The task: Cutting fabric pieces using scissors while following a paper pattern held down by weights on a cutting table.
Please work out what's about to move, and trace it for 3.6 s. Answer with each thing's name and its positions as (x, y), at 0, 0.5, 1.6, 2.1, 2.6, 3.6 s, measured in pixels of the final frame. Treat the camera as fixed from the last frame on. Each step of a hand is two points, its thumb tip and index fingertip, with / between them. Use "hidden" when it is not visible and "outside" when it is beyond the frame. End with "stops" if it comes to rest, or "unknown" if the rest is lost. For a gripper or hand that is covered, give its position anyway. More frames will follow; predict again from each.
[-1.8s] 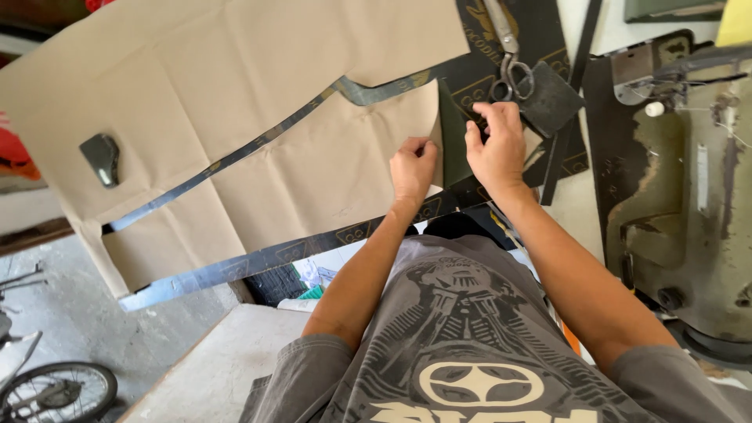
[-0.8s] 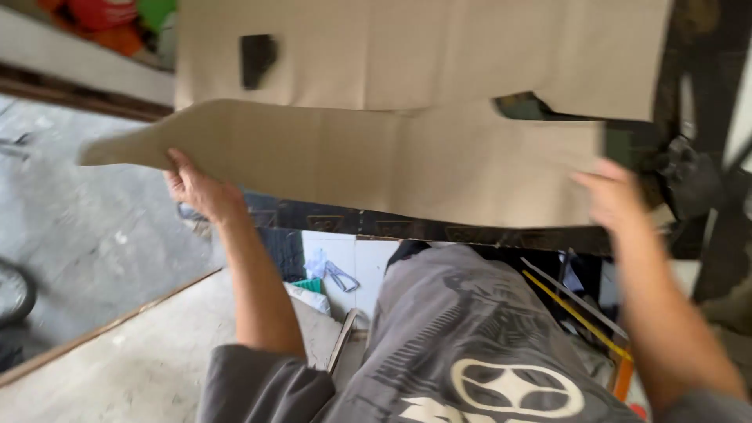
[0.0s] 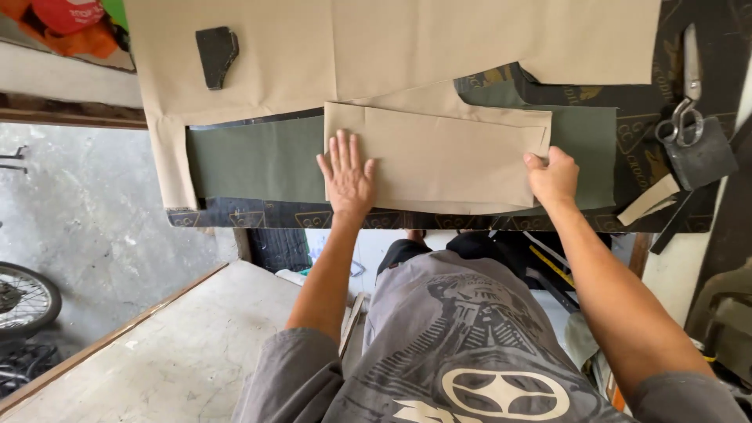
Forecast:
beige cut trouser panel: (435, 159) (497, 150) outside outside outside hidden
green cut trouser panel: (282, 161) (282, 161) (282, 161) (387, 136) (463, 153) (469, 154)
left hand: (372, 159)/(353, 135) (501, 168)/(494, 134) (304, 182)/(268, 190) (226, 162)/(224, 172) (467, 194)/(472, 189) (332, 157)/(328, 163)
right hand: (526, 158)/(540, 166) (550, 130)/(531, 146) (683, 104)/(691, 98) (566, 149)/(589, 143) (560, 154)/(552, 145) (563, 150)/(576, 140)

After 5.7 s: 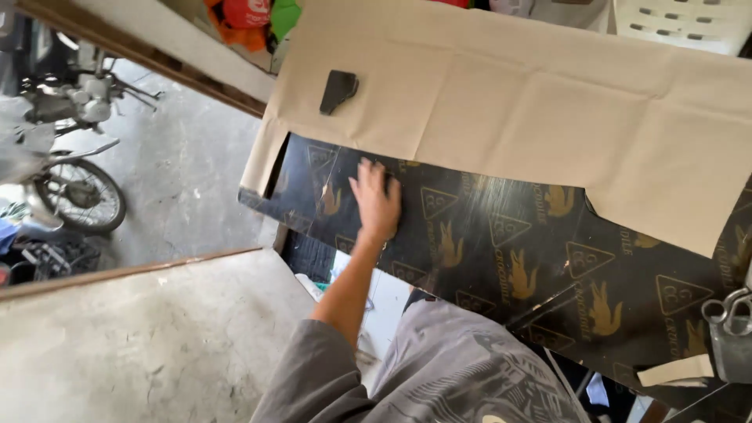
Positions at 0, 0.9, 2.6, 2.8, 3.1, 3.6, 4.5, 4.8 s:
large layered beige and green fabric: (505, 106) (505, 106) (454, 98) (447, 85) (490, 13) (536, 148) (494, 182) (492, 178)
irregular black stone weight: (338, 90) (645, 247) hidden hidden hidden hidden hidden outside
left hand: (395, 180)/(383, 162) (613, 258)/(644, 232) unknown
right hand: (714, 241)/(734, 234) (721, 342)/outside (394, 167)/(398, 159) (353, 115)/(354, 135) (622, 131)/(632, 134) (673, 317)/(672, 314) (628, 348)/(626, 349) (614, 352)/(617, 348)

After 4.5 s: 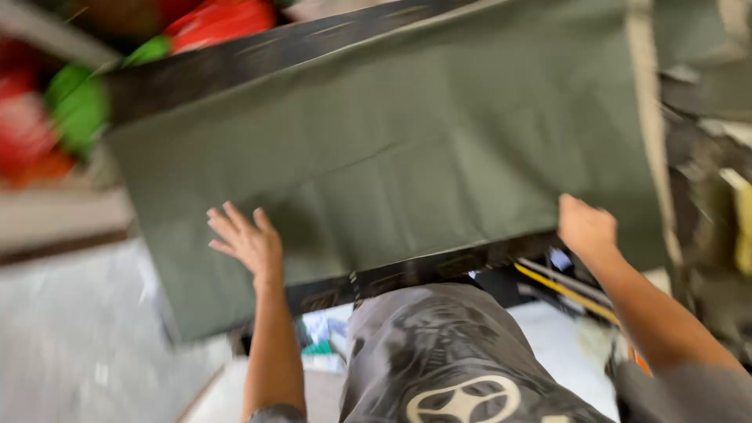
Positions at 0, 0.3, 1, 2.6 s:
large layered beige and green fabric: (394, 159) (391, 156) (423, 132) (289, 176)
metal tailor's scissors: (700, 78) (700, 78) (720, 48) hidden
left hand: (255, 218)/(224, 211) (259, 182)/(229, 171) (399, 164)/(374, 148) (306, 230)/(270, 222)
right hand: (570, 214)/(569, 215) (563, 224)/(563, 219) (648, 86)/(666, 76) (449, 98)/(466, 84)

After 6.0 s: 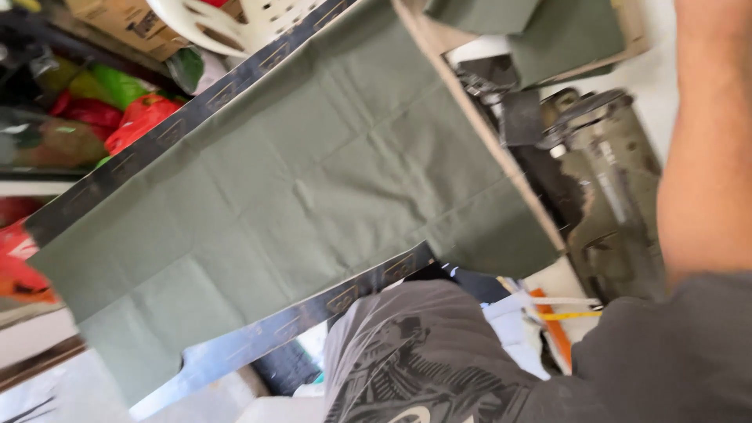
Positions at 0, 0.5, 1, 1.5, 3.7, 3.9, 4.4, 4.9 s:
large layered beige and green fabric: (305, 200) (305, 200) (305, 200) (305, 200) (305, 200) (305, 200) (305, 200) (59, 312)
yellow paper trouser pattern: hidden (226, 226) (214, 199) (292, 216) (267, 248) (260, 247) (246, 252) (232, 253)

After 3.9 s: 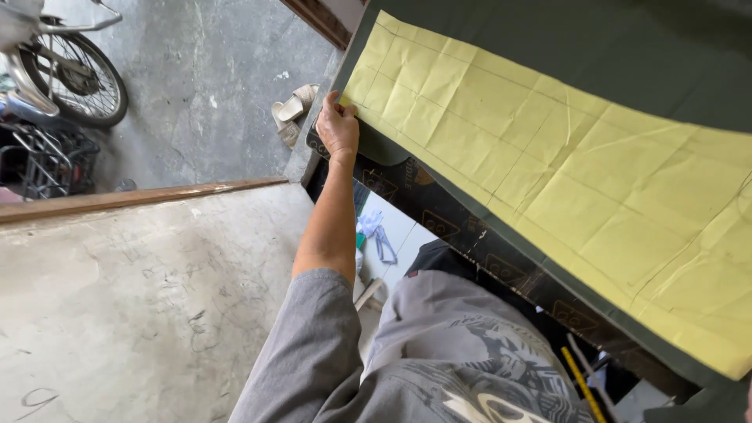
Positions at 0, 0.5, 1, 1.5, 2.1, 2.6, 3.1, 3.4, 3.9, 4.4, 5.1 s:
large layered beige and green fabric: (611, 65) (611, 65) (457, 14) (434, 1) outside (615, 106) (615, 106) (615, 106) (570, 133) (625, 118) (625, 118)
yellow paper trouser pattern: (552, 170) (553, 166) (536, 146) (538, 142) (534, 140) (530, 165) (530, 165) (530, 165) (530, 165) (538, 191) (502, 138)
left hand: (351, 112)/(336, 97) (351, 115)/(334, 94) (347, 108)/(328, 91) (341, 86)/(331, 68) (326, 83)/(319, 65) (337, 82)/(331, 61) (419, 79)/(402, 48) unknown

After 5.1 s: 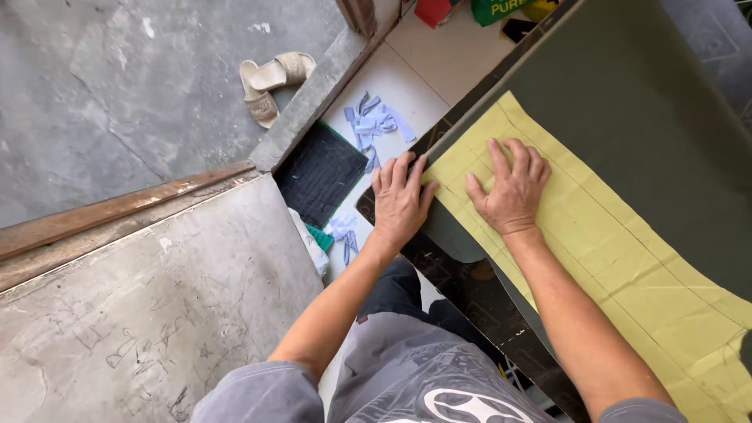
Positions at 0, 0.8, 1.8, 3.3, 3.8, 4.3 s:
yellow paper trouser pattern: (599, 253) (599, 253) (590, 257) (617, 301) stops
left hand: (438, 187)/(424, 158) (426, 183)/(408, 168) (452, 190)/(460, 176) unknown
right hand: (470, 174)/(491, 142) (451, 174)/(475, 129) (460, 163)/(477, 125) outside unknown

